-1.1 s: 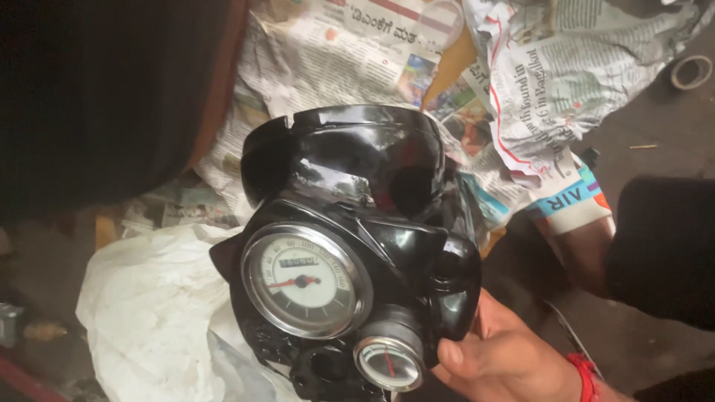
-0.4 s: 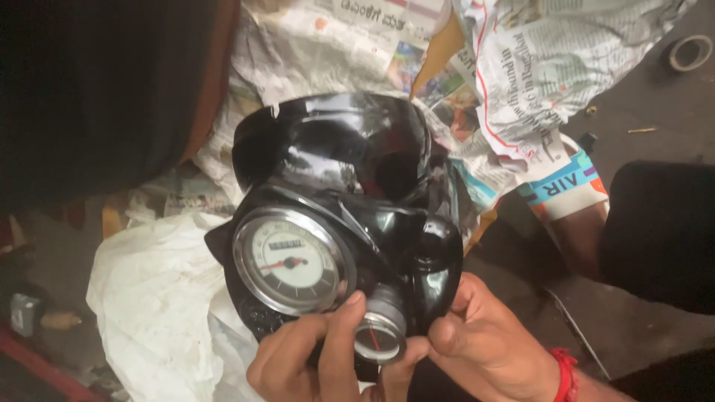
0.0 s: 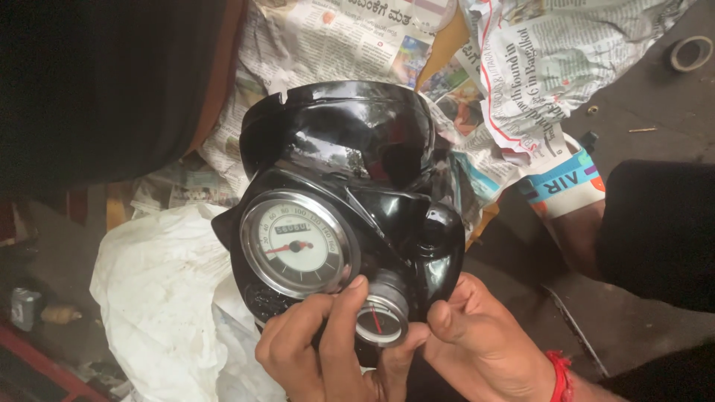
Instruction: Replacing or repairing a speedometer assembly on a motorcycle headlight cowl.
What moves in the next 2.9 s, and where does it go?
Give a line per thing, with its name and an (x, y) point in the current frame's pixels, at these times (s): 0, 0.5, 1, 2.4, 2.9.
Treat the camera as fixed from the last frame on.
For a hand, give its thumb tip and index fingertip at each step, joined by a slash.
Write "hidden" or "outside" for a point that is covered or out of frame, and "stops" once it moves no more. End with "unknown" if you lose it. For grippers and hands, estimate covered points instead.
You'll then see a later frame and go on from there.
black headlight cowl with speedometer: (344, 216) (345, 215) (337, 222) (339, 212) (355, 230)
small round chrome gauge: (379, 320) (380, 317) (368, 324) (352, 311) (372, 319)
left hand: (419, 329)/(355, 285) (418, 321)/(357, 285) (421, 343)/(381, 324) (372, 321)/(363, 320) (373, 377)/(289, 333)
right hand: (438, 307)/(391, 276) (439, 301)/(391, 271) (440, 310)/(397, 289) (418, 329)/(377, 296) (427, 319)/(402, 289)

